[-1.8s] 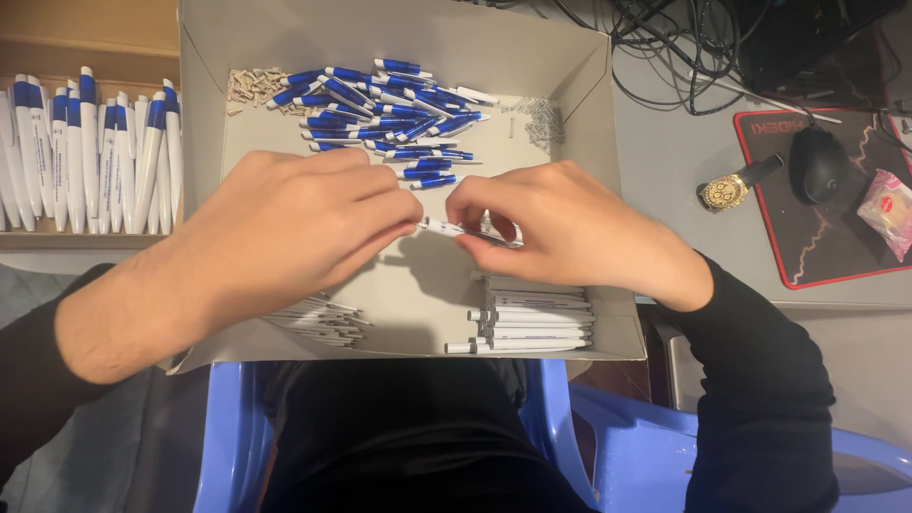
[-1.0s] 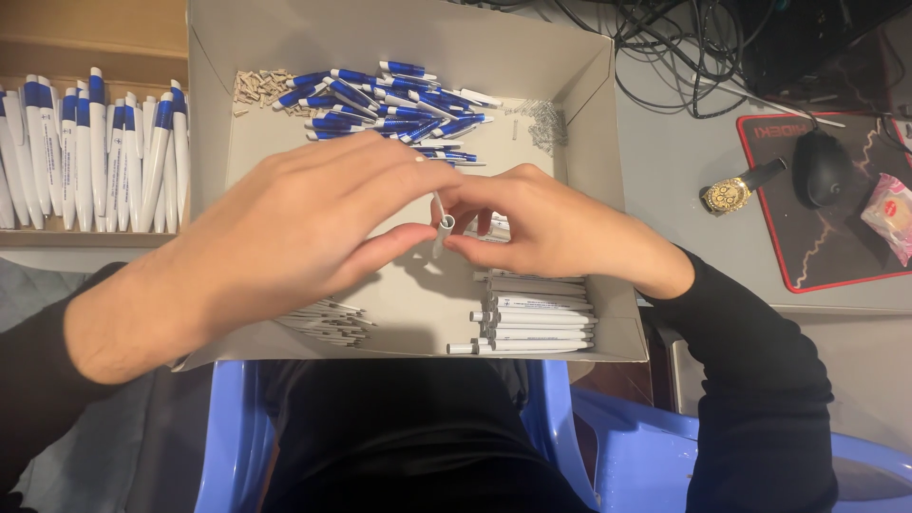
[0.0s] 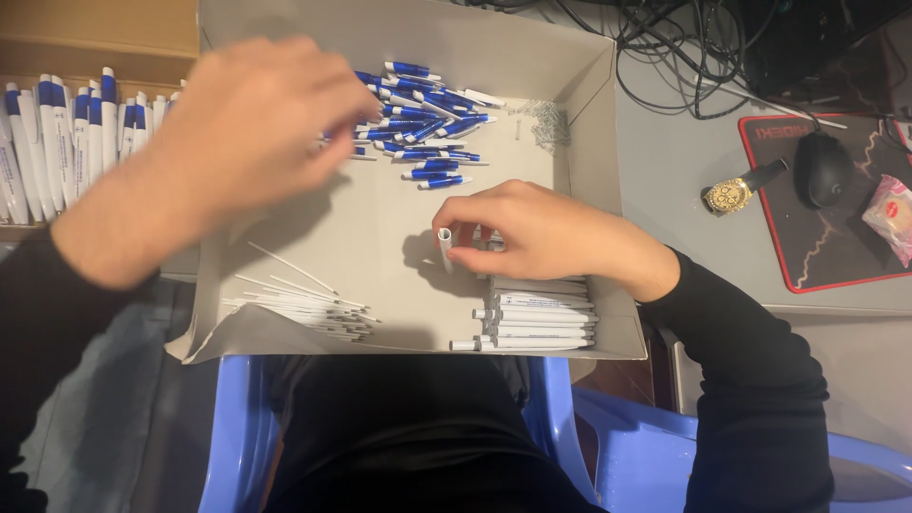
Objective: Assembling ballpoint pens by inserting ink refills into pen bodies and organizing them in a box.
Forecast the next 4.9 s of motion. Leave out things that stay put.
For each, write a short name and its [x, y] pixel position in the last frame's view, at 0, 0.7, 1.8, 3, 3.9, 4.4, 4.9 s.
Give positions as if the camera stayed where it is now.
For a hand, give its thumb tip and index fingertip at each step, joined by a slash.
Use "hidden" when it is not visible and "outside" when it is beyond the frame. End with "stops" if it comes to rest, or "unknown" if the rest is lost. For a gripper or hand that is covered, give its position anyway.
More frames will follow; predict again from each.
white pen barrel: [446, 249] [454, 247] [448, 256] [452, 242] [454, 237] [458, 232] [462, 232]
left hand: [345, 123]/[359, 118] [250, 82]/[252, 93] [249, 87]/[262, 104] [441, 206]/[449, 214] [437, 204]/[438, 212] [438, 215]/[440, 213] [335, 122]/[355, 123]
right hand: [452, 253]/[444, 246] [461, 245]/[454, 237] [454, 256]/[454, 246] [453, 236]/[459, 230] [452, 233]/[468, 231] [455, 226]/[463, 224] [460, 219]/[467, 219]

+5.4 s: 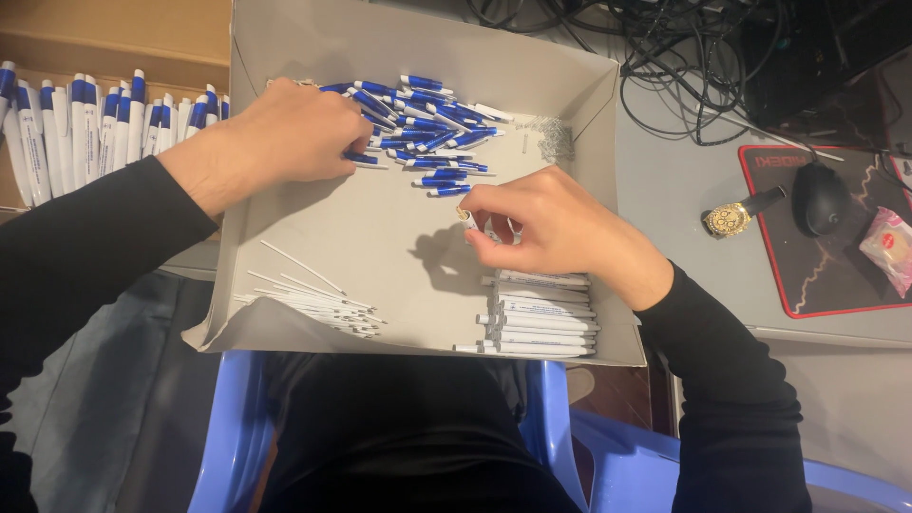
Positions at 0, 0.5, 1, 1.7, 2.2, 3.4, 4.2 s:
white pen barrel: [480, 232] [489, 228] [489, 228] [492, 230] [485, 228] [462, 233] [452, 244]
blue pen top with white clip: [362, 158] [395, 169] [417, 219] [427, 226] [424, 224] [398, 228] [385, 239]
left hand: [342, 156]/[345, 157] [373, 181]/[378, 185] [395, 216]/[412, 222] [411, 226]/[417, 234] [431, 234]/[442, 226] [394, 235]/[397, 245] [409, 263]/[412, 245]
right hand: [477, 232]/[477, 228] [475, 225]/[468, 223] [466, 226]/[452, 221] [462, 233]/[451, 225] [469, 236]/[453, 210] [524, 244]/[500, 234] [503, 250]/[484, 248]

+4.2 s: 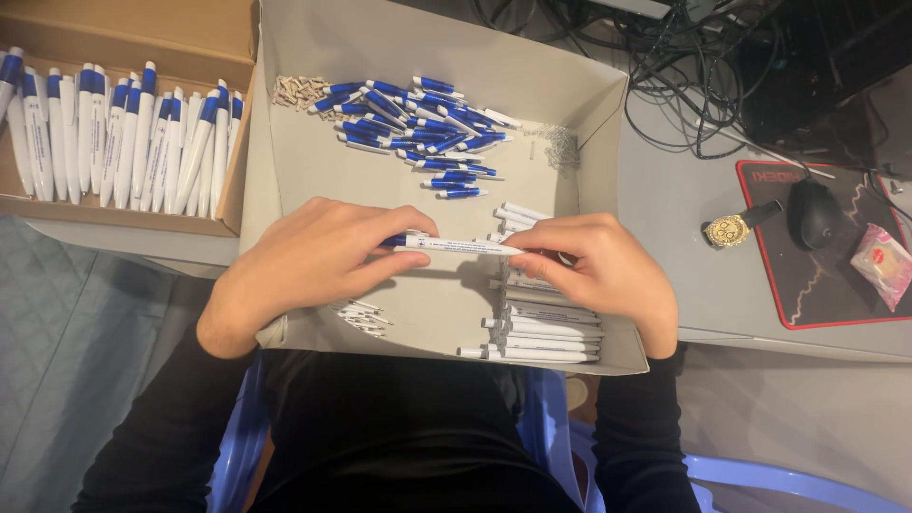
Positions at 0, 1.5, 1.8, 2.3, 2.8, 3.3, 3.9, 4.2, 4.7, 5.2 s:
left hand: [422, 264]/[424, 247] [419, 237]/[412, 259] [420, 263]/[426, 245] [417, 268]/[420, 233] [414, 267]/[418, 239] [414, 269]/[418, 243] [419, 257]/[419, 251] [415, 252]/[417, 254] [413, 237]/[418, 250] [413, 238]/[416, 250]
right hand: [515, 253]/[496, 251] [522, 254]/[512, 248] [523, 254]/[511, 250] [523, 253]/[512, 252] [525, 251]/[515, 258] [526, 247]/[517, 263] [524, 253]/[512, 256] stops

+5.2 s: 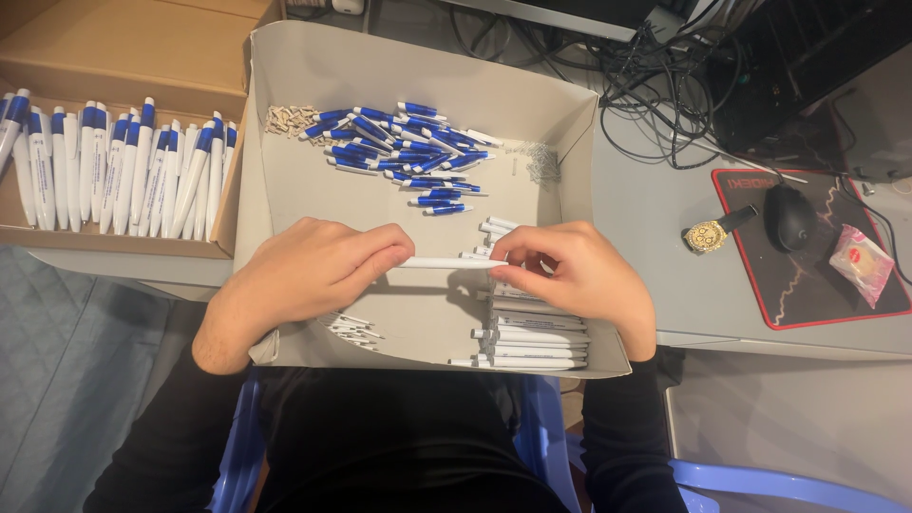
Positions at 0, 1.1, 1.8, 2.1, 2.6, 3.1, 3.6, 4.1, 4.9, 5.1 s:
left hand: [399, 251]/[403, 263] [406, 279]/[407, 263] [402, 260]/[412, 267] [401, 255]/[405, 269] [404, 281]/[406, 266] [402, 279]/[407, 262] [403, 274]/[410, 269] [407, 266]/[406, 280] [406, 281]/[406, 261] [405, 276]/[405, 260]
right hand: [502, 269]/[493, 264] [506, 258]/[495, 273] [502, 271]/[491, 266] [503, 276]/[494, 269] [503, 270]/[495, 269] [504, 265]/[493, 271] [504, 263]/[494, 276] [504, 270]/[493, 268] [500, 259]/[499, 284] [498, 258]/[503, 290]

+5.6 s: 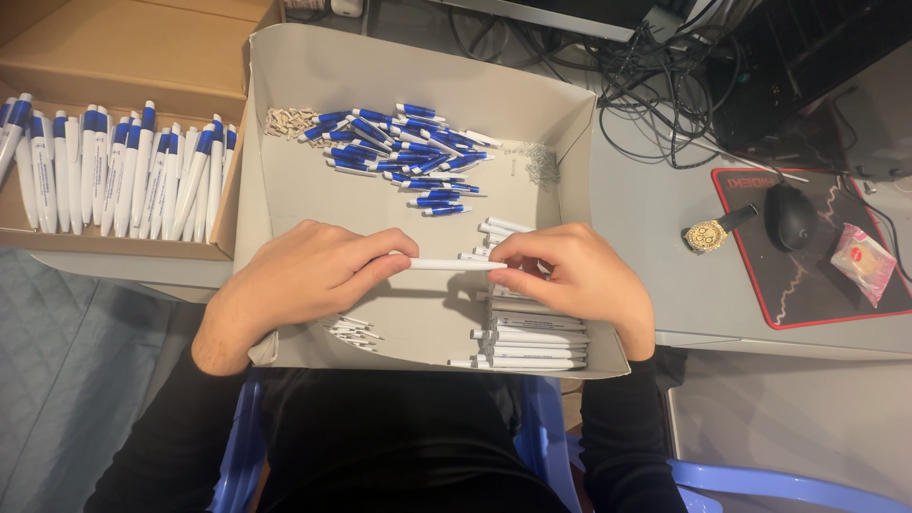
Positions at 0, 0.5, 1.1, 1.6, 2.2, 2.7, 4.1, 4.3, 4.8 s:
blue pen top with white clip: [373, 263] [373, 264] [372, 262] [384, 259] [373, 264] [372, 264] [382, 255] [388, 261] [389, 249]
left hand: [399, 260]/[406, 267] [402, 272]/[405, 267] [406, 280]/[409, 260] [405, 268]/[412, 270] [408, 282]/[407, 270] [407, 281]/[408, 269] [402, 268]/[412, 263] [404, 275]/[414, 274] [394, 264]/[420, 251]
right hand: [499, 269]/[492, 271] [498, 268]/[492, 280] [497, 262]/[507, 294] [498, 275]/[494, 278] [497, 270]/[495, 287] [496, 267]/[512, 298] [505, 265]/[505, 272] [499, 270]/[504, 279] [504, 255]/[517, 280]

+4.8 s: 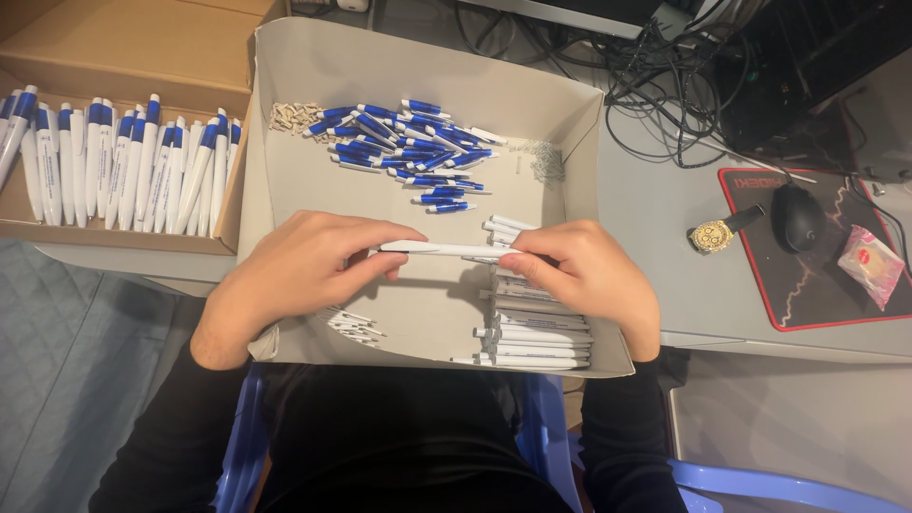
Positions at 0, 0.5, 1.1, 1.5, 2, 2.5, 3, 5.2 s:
white pen barrel: [463, 251] [464, 258] [141, 114] [116, 143] [129, 150] hidden hidden hidden
blue pen top with white clip: [393, 247] [393, 251] [90, 23] [95, 52] [127, 77] hidden hidden hidden
left hand: [398, 261]/[424, 249] [396, 262]/[426, 241] [101, 26]/[121, 59] [105, 49]/[111, 43] [142, 83]/[139, 80] [195, 116]/[164, 101] [260, 227]/[246, 225] [182, 272]/[205, 295]
right hand: [509, 254]/[522, 279] [508, 262]/[521, 286] [515, 271]/[501, 276] [511, 279]/[495, 287] [512, 276]/[497, 285] [507, 274]/[499, 281] [509, 274]/[502, 278] [519, 266]/[508, 269]

